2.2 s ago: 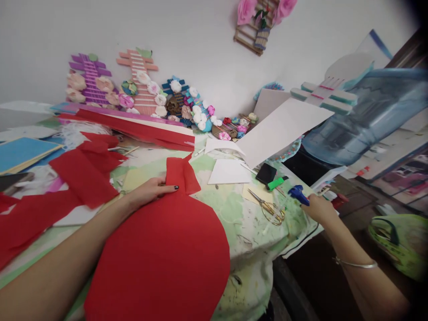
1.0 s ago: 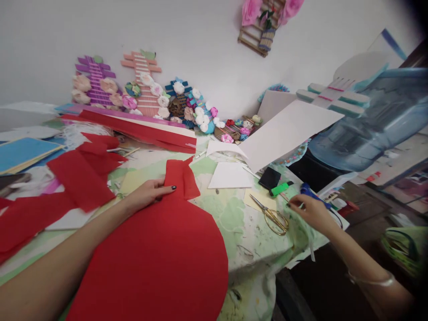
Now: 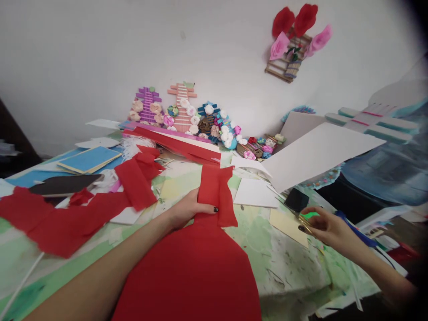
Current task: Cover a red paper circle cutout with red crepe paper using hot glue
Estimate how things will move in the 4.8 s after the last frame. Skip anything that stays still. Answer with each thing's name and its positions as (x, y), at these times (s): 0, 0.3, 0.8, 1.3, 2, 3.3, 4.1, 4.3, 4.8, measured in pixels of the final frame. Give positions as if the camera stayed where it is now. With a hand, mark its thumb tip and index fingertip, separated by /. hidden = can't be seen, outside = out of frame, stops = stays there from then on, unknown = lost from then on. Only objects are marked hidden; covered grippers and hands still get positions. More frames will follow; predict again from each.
red paper circle cutout with handle: (194, 263) (196, 262) (193, 256) (212, 239) (200, 169) (217, 157) (157, 129) (151, 128) (155, 129)
gold-handled scissors: (288, 226) (279, 211) (250, 248) (272, 228) (244, 209) hidden (224, 208) stops
left hand: (220, 209)/(220, 197) (221, 198)/(221, 197) (209, 189)/(207, 185) (191, 172)/(187, 167) (199, 178)/(195, 171) (217, 197)/(218, 192) (173, 159)/(174, 160) (169, 158)/(171, 158) (174, 160)/(175, 160)

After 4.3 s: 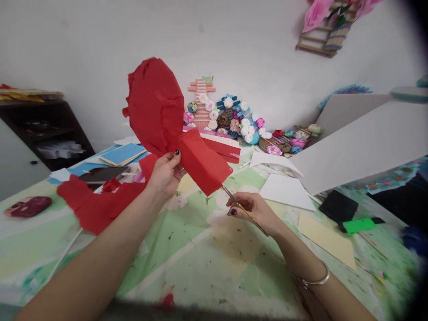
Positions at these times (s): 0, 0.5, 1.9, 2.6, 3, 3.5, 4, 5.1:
red paper circle cutout with handle: (164, 120) (168, 121) (177, 123) (179, 118) (179, 115) (179, 118) (183, 116) (190, 114)
left hand: (182, 151)/(183, 150) (187, 153)/(187, 153) (198, 158)/(196, 160) (203, 162)/(201, 161) (204, 163)/(201, 162) (204, 164)/(201, 163) (210, 168)/(207, 165) (215, 174)/(214, 170)
right hand: (228, 211)/(228, 209) (228, 211)/(228, 210) (223, 211)/(228, 207) (222, 212)/(230, 209) (221, 210)/(233, 211) (221, 210)/(234, 210) (219, 211)/(236, 216) (220, 212)/(235, 212)

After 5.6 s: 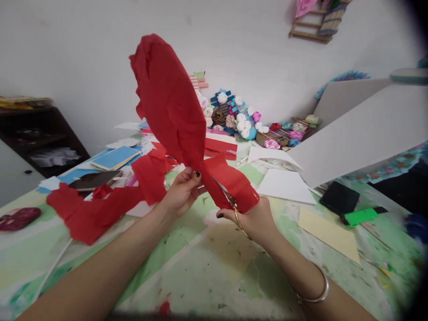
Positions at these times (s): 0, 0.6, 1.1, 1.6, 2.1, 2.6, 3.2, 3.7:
red paper circle cutout with handle: (175, 113) (187, 118) (198, 128) (196, 128) (195, 128) (195, 126) (189, 123) (192, 123)
left hand: (206, 174)/(205, 171) (211, 179)/(212, 175) (219, 186)/(219, 182) (218, 185)/(218, 181) (217, 185)/(218, 179) (219, 185)/(218, 179) (216, 182)/(214, 177) (216, 183)/(214, 179)
right hand: (215, 211)/(230, 205) (217, 210)/(233, 206) (218, 206)/(233, 205) (219, 204)/(235, 208) (221, 203)/(240, 210) (218, 206)/(241, 212) (221, 205)/(238, 208) (220, 203)/(238, 208)

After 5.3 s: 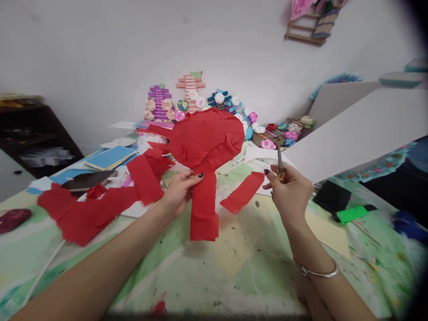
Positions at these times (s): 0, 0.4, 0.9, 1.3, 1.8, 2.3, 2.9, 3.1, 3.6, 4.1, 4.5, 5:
red paper circle cutout with handle: (206, 150) (221, 154) (218, 146) (191, 133) (170, 135) (167, 141) (175, 148) (178, 151) (181, 156) (180, 152) (184, 146) (201, 159)
gold-handled scissors: (281, 171) (248, 188) (290, 179) (258, 198) (233, 199) (220, 213) (222, 209) (221, 211) (218, 211) (226, 207) (236, 205) (230, 207)
left hand: (206, 176)/(206, 174) (219, 187)/(218, 187) (214, 182)/(214, 180) (204, 175)/(201, 172) (194, 173)/(192, 162) (191, 171)/(196, 159) (197, 175)/(202, 171) (197, 175)/(204, 174) (199, 178)/(204, 177) (196, 174)/(197, 175) (194, 167)/(191, 172) (211, 182)/(208, 176)
right hand: (266, 171)/(268, 169) (230, 190)/(243, 194) (265, 174)/(275, 175) (241, 187)/(249, 184) (227, 207)/(229, 200) (205, 221)/(215, 213) (205, 217)/(215, 210) (204, 218)/(215, 212) (208, 218)/(212, 212) (212, 211)/(217, 208) (216, 205)/(227, 205) (220, 217)/(225, 209)

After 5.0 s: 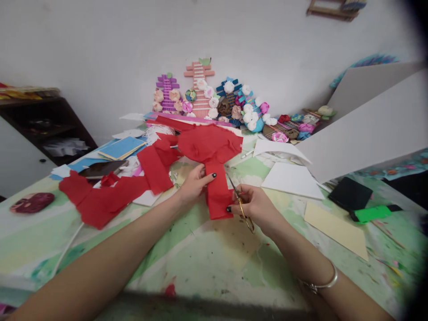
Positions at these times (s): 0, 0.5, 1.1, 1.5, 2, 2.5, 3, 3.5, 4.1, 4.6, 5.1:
red paper circle cutout with handle: (210, 150) (215, 163) (212, 149) (187, 127) (165, 115) (177, 119) (176, 119) (177, 119) (180, 109) (172, 100) (173, 102)
gold-handled scissors: (239, 200) (239, 203) (244, 196) (249, 201) (240, 206) (241, 205) (238, 200) (240, 201) (238, 200) stops
left hand: (220, 174)/(217, 168) (227, 189)/(224, 176) (224, 183)/(221, 177) (216, 172)/(211, 159) (209, 162)/(200, 153) (213, 167)/(205, 158) (212, 166)/(204, 157) (212, 166)/(203, 157) (214, 171)/(206, 157) stops
right hand: (229, 210)/(234, 202) (225, 212)/(232, 204) (229, 203)/(232, 195) (231, 193)/(232, 206) (222, 204)/(217, 199) (222, 204)/(219, 197) (222, 201)/(220, 200) (221, 202)/(224, 206) (221, 203)/(227, 201) (220, 201)/(228, 200) (220, 200)/(231, 204)

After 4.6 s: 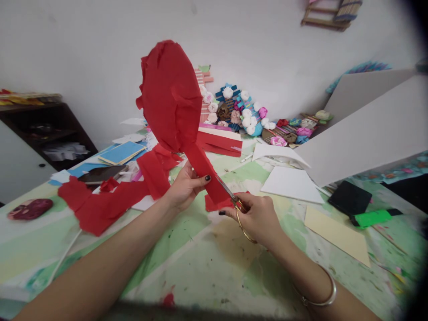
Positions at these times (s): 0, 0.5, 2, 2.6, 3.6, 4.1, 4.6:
red paper circle cutout with handle: (173, 107) (173, 109) (178, 115) (173, 111) (186, 116) stops
left hand: (215, 177)/(206, 163) (214, 177)/(206, 163) (224, 194)/(219, 182) (223, 191)/(218, 181) (223, 193)/(221, 180) stops
right hand: (219, 206)/(228, 205) (219, 205)/(231, 209) (221, 209)/(235, 206) (225, 207)/(237, 205) (231, 200)/(230, 185) (231, 200)/(230, 186) (227, 203)/(231, 188)

